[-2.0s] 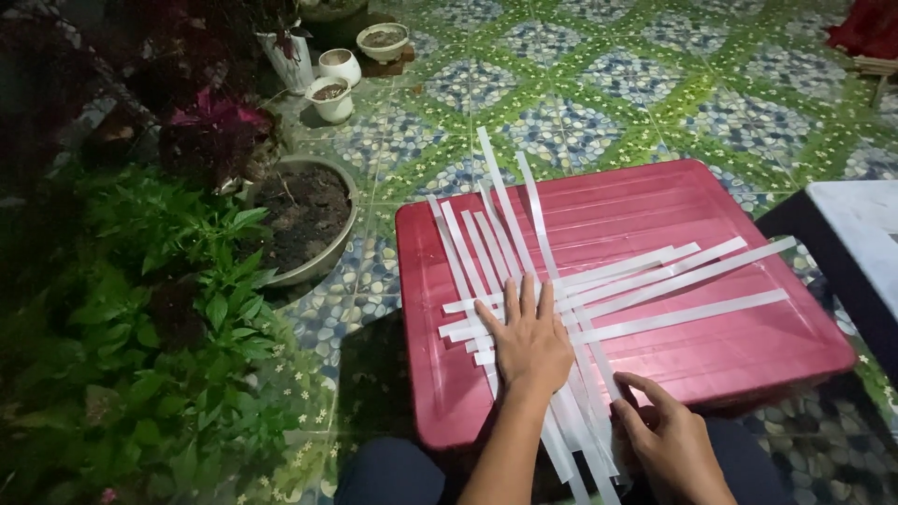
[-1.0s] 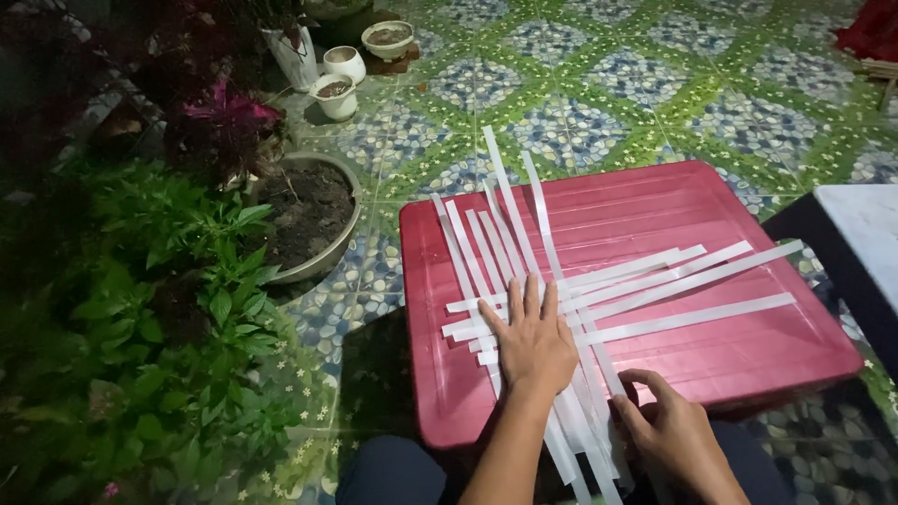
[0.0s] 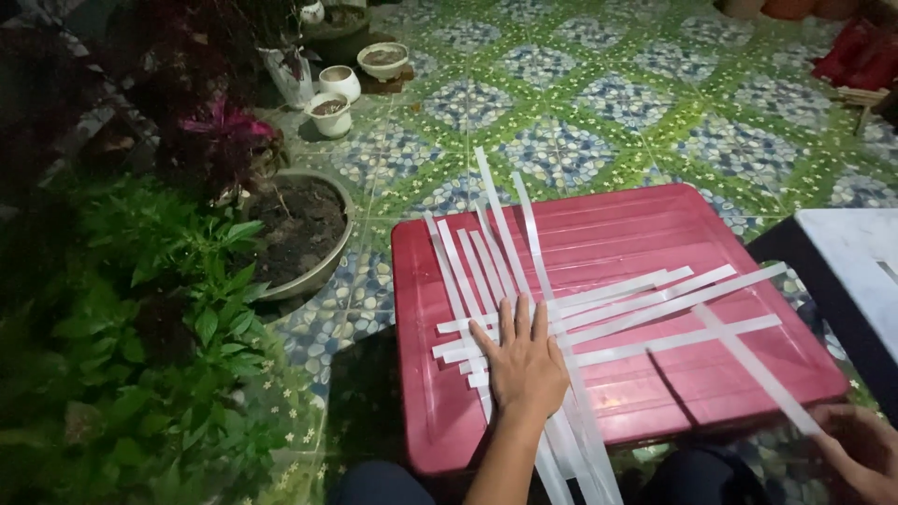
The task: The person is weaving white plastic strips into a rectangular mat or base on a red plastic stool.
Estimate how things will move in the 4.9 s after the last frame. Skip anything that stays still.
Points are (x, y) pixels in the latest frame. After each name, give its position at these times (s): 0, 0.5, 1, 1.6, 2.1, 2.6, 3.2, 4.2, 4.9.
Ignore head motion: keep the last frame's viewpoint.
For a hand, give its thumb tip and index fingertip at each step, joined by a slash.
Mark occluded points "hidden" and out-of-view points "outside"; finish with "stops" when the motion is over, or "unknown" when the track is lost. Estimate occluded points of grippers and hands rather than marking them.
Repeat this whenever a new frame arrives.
white plastic strip: (803, 421) (713, 307) (706, 286) (719, 288) (707, 281) (791, 384) (751, 395) (653, 377) (744, 340)
right hand: (805, 435)/(813, 425) (677, 294)/(673, 296) (646, 292)/(654, 282) (651, 288)/(674, 277) (662, 269)/(665, 256) (788, 386)/(781, 377) (751, 378)/(743, 361) (645, 362)/(638, 353) (720, 325)/(735, 340)

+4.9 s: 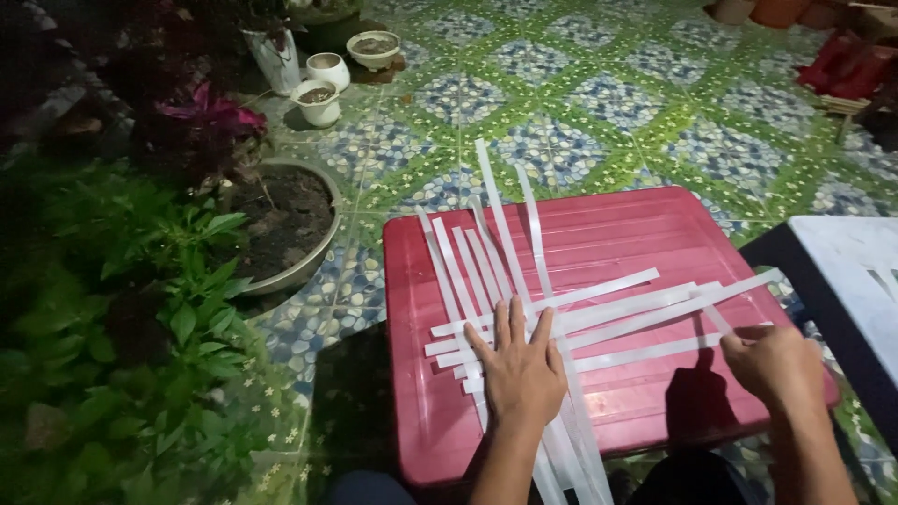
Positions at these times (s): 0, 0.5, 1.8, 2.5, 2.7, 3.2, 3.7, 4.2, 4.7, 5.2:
white plastic strip: (741, 345) (741, 326) (743, 311) (742, 325) (727, 328) (681, 316) (685, 347) (685, 347) (685, 347) (665, 353)
right hand: (719, 329)/(732, 344) (742, 325)/(744, 323) (745, 314)/(748, 318) (743, 323)/(742, 330) (725, 320)/(721, 316) (671, 305)/(681, 308) (747, 307)/(736, 295) (644, 294)/(696, 297) (658, 285)/(714, 258) (587, 298)/(612, 284)

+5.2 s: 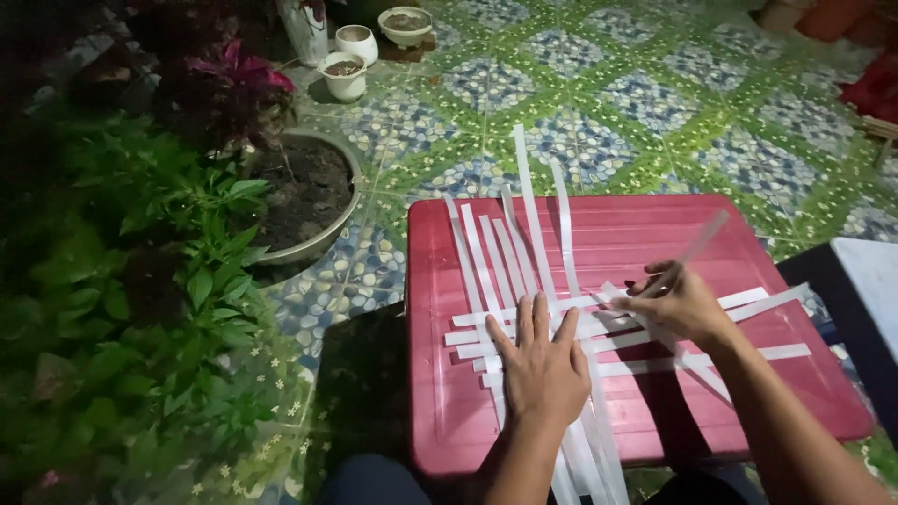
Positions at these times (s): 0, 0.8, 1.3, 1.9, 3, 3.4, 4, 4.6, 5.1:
white plastic strip: (695, 368) (695, 376) (689, 370) (679, 369) (620, 370) (607, 366) (606, 371) stops
right hand: (617, 303)/(644, 291) (663, 311)/(628, 276) (669, 303)/(650, 269) (668, 292)/(672, 253) (620, 382)/(623, 388) (608, 374)/(610, 365) (610, 385)/(607, 368) (605, 375)/(614, 357) (583, 363)/(601, 328)

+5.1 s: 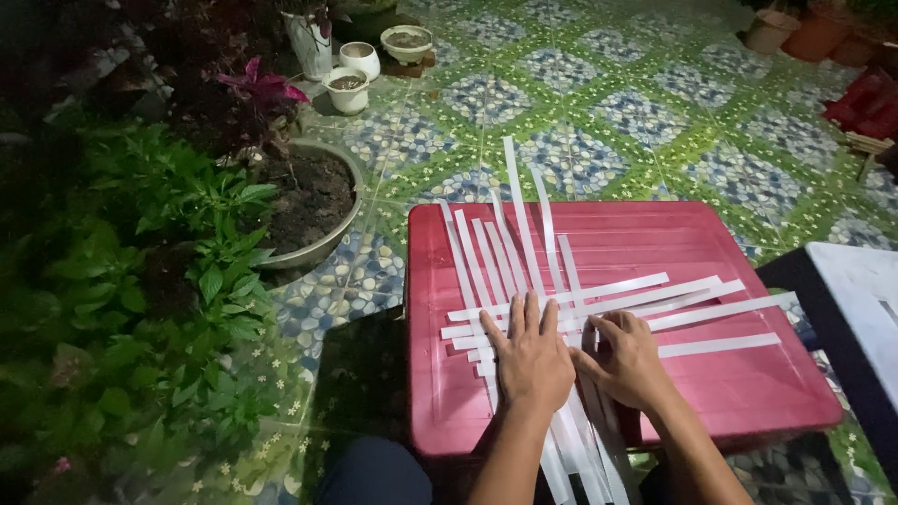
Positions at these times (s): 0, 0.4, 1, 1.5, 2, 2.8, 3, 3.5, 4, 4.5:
left hand: (559, 337)/(552, 302) (563, 343)/(545, 298) (488, 289)/(459, 259) (481, 315)/(464, 282) (476, 318)/(464, 286) (476, 318)/(465, 286) (475, 322)/(464, 286) (472, 321)/(462, 285) (481, 317)/(464, 281) (479, 317)/(464, 283)
right hand: (571, 356)/(588, 324) (567, 357)/(579, 322) (568, 358)/(581, 321) (545, 357)/(548, 306) (510, 372)/(485, 308) (498, 379)/(482, 307) (510, 375)/(491, 293) (501, 381)/(483, 307) (529, 378)/(488, 300) (529, 400)/(487, 299)

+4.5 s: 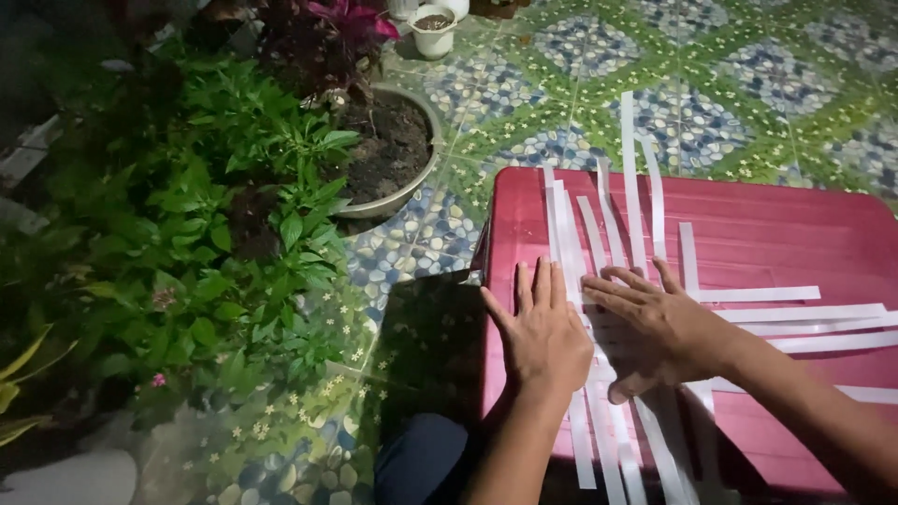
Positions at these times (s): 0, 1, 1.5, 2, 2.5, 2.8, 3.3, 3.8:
right hand: (616, 405)/(583, 286) (623, 393)/(597, 288) (646, 382)/(620, 283) (655, 389)/(616, 287) (644, 397)/(609, 290) (659, 393)/(610, 289) (653, 403)/(610, 279) (661, 387)/(632, 287)

